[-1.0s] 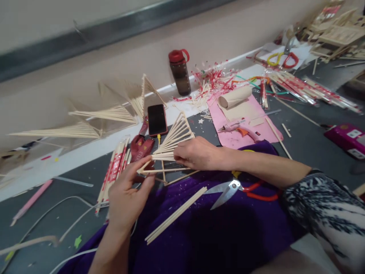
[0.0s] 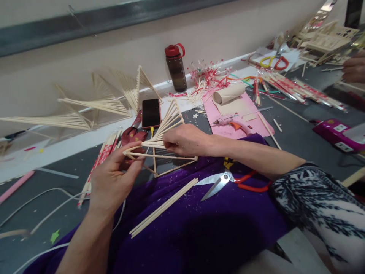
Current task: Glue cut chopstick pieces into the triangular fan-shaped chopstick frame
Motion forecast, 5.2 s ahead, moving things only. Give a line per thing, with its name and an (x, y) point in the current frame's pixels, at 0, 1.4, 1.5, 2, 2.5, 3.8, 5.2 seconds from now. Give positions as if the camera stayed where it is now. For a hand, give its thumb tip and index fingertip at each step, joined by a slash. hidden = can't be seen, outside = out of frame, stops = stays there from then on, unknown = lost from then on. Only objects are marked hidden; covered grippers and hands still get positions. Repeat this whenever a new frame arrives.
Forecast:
triangular fan-shaped chopstick frame: (162, 138) (162, 137) (162, 138) (161, 138) (161, 139) (166, 141) (164, 145)
left hand: (145, 156)/(140, 143) (144, 156)/(140, 143) (144, 156)/(140, 143) (144, 157)/(140, 143) (143, 158)/(141, 145) (135, 163)/(131, 148) (132, 164)/(131, 152)
right hand: (172, 145)/(169, 149) (170, 146)/(169, 150) (170, 146)/(169, 150) (169, 146)/(169, 149) (168, 148)/(170, 149) (195, 160)/(195, 161) (190, 162)/(193, 167)

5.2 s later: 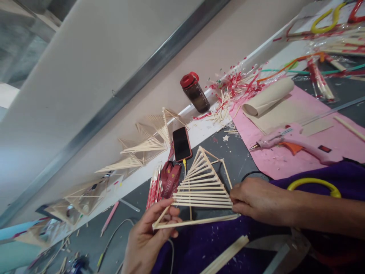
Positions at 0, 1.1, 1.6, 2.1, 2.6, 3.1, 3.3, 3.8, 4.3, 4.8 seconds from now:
left hand: (173, 220)/(171, 201) (176, 218)/(171, 200) (176, 218)/(172, 200) (174, 216)/(169, 201) (175, 217)/(171, 202) (176, 215)/(169, 199) (175, 212)/(169, 199) (175, 213)/(170, 198) (174, 215)/(169, 196) (173, 218)/(173, 197)

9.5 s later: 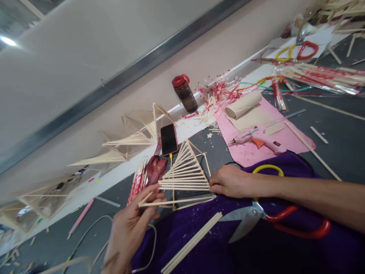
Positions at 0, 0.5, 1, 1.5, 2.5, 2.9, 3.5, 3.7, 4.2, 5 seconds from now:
triangular fan-shaped chopstick frame: (184, 174) (183, 173) (183, 174) (183, 174) (185, 174) (185, 179) (185, 180) (185, 180) (184, 190) (178, 192)
left hand: (159, 200)/(157, 186) (158, 201)/(155, 184) (159, 200)/(158, 186) (158, 207)/(151, 187) (159, 199)/(162, 192) (158, 201)/(162, 193) (157, 203)/(161, 194) (158, 204)/(162, 194) (120, 213)/(132, 188) (153, 204)/(155, 182)
right hand: (212, 189)/(214, 193) (214, 192)/(215, 193) (212, 189)/(214, 193) (214, 184)/(215, 186) (229, 178)/(228, 184) (227, 165)/(223, 166) (223, 182)/(221, 168) (221, 195)/(209, 174) (222, 188)/(213, 187) (226, 212)/(209, 215)

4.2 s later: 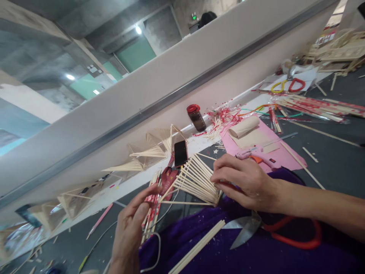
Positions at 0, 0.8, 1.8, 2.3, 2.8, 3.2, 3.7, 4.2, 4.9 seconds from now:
triangular fan-shaped chopstick frame: (195, 183) (190, 187) (191, 185) (191, 185) (197, 177) (201, 173) (200, 169) (195, 170) (192, 168)
left hand: (149, 201)/(155, 187) (172, 197)/(172, 182) (175, 196)/(174, 185) (172, 191)/(174, 180) (163, 186)/(171, 173) (189, 190)/(189, 189) (189, 179)/(186, 183) (183, 177)/(182, 177) (180, 176)/(180, 177)
right hand: (219, 183)/(214, 183) (220, 195)/(210, 197) (220, 192)/(210, 193) (220, 192)/(210, 193) (220, 163)/(215, 166) (222, 153)/(218, 154) (220, 159)/(215, 161) (219, 163)/(208, 150) (217, 183)/(202, 172)

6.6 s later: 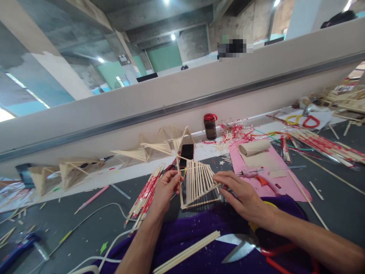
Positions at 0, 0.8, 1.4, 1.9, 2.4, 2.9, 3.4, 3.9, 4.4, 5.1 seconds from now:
triangular fan-shaped chopstick frame: (198, 182) (198, 185) (194, 179) (199, 177) (201, 179) (200, 178) (203, 178) (204, 178) (205, 175) (201, 177)
left hand: (182, 174)/(182, 176) (189, 179)/(191, 182) (186, 177)/(186, 170) (200, 183)/(194, 169) (200, 183)/(198, 174) (201, 184)/(198, 171) (206, 186)/(201, 173) (209, 188)/(204, 174) (211, 190)/(204, 173) (203, 183)/(201, 174)
right hand: (224, 190)/(213, 181) (223, 189)/(216, 174) (224, 186)/(220, 168) (219, 195)/(212, 185) (220, 192)/(215, 186) (218, 193)/(214, 187) (217, 197)/(214, 196) (218, 192)/(218, 193) (221, 190)/(220, 189) (220, 191)/(217, 189)

